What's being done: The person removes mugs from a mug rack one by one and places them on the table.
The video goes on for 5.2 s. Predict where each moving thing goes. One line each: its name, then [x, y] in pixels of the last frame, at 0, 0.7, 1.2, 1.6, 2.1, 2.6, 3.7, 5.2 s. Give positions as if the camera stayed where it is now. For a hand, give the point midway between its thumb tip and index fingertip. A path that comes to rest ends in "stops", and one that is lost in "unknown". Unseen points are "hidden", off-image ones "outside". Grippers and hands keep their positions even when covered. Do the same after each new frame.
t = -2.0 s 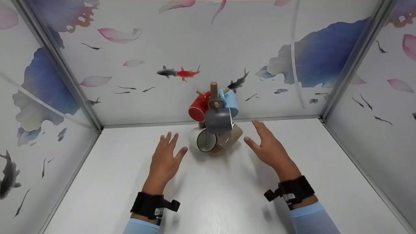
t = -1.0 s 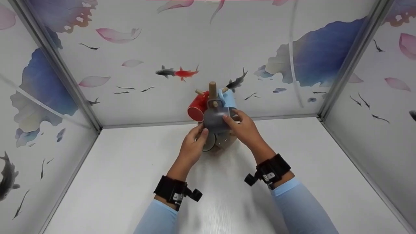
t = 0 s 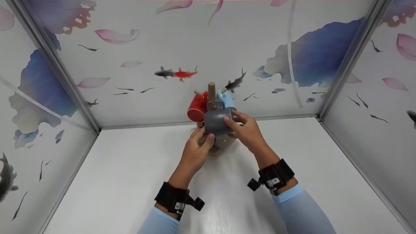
dark gray mug: [218, 121] [223, 135] [223, 146] [225, 146] [219, 142] [215, 138] [216, 135] [295, 125]
left hand: [215, 131] [212, 138] [218, 140] [221, 143] [219, 144] [216, 143] [216, 142] [256, 174]
right hand: [230, 115] [238, 124] [234, 133] [234, 133] [232, 136] [234, 138] [234, 145] [303, 133]

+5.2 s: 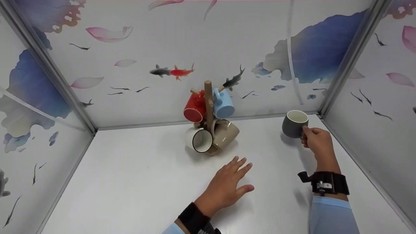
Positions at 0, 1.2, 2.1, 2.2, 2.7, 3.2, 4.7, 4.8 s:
dark gray mug: [295, 124] [309, 132] [312, 132] [308, 134] stops
left hand: [256, 175] [261, 183] [260, 183] [258, 181] [238, 160] [208, 142] [200, 144] [201, 144]
right hand: [304, 131] [318, 137] [330, 135] [330, 132] [309, 118] [267, 105] [208, 87] [208, 87]

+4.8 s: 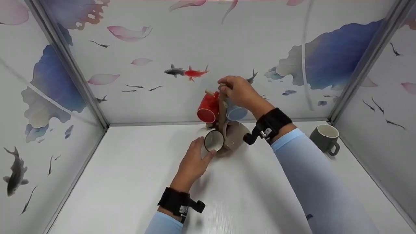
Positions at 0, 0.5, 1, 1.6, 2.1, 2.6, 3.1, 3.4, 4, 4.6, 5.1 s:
light blue mug: [236, 111] [236, 111] [236, 116] [234, 120] [229, 121] [224, 121] stops
wooden mug rack with hanging mugs: [222, 118] [221, 118] [221, 118] [217, 115] [219, 111] [220, 107] [219, 108] [223, 108] [232, 111] stops
left hand: [212, 144] [211, 144] [207, 142] [208, 142] [209, 143] [208, 142] [210, 144] [209, 143] [211, 141] [212, 132] [214, 128]
right hand: [223, 89] [223, 90] [224, 92] [221, 92] [223, 90] [224, 88] [225, 89] [231, 91] [242, 107] [237, 117] [234, 119]

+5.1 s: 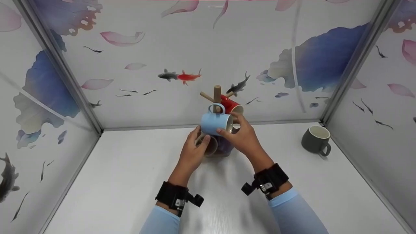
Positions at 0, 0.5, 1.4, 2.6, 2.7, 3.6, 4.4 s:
light blue mug: [216, 124] [216, 123] [218, 127] [226, 147] [227, 149] [227, 149] [218, 137]
left hand: [207, 131] [209, 130] [211, 134] [215, 140] [218, 143] [226, 150] [220, 144]
right hand: [227, 122] [227, 122] [230, 127] [237, 146] [237, 146] [239, 135] [239, 139]

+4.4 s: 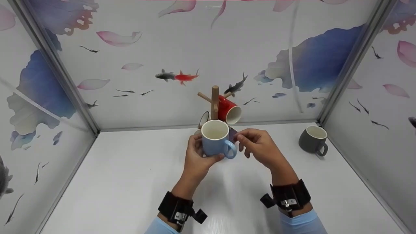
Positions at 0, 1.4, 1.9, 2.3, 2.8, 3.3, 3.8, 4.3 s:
light blue mug: [216, 138] [229, 133] [255, 129] [268, 129] [283, 133] [286, 139] stops
left hand: [218, 145] [223, 143] [241, 158] [247, 168] [252, 174] [254, 177] unknown
right hand: [237, 139] [248, 139] [273, 133] [284, 133] [294, 138] [297, 143] [299, 145] [299, 146]

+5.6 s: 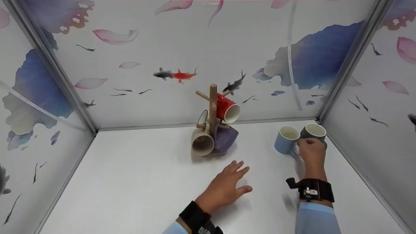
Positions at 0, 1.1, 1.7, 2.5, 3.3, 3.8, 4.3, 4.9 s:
left hand: [253, 177] [237, 156] [217, 143] [199, 135] [199, 142] [200, 144] [198, 143] [201, 146]
right hand: [304, 142] [284, 127] [263, 120] [221, 87] [213, 90] stops

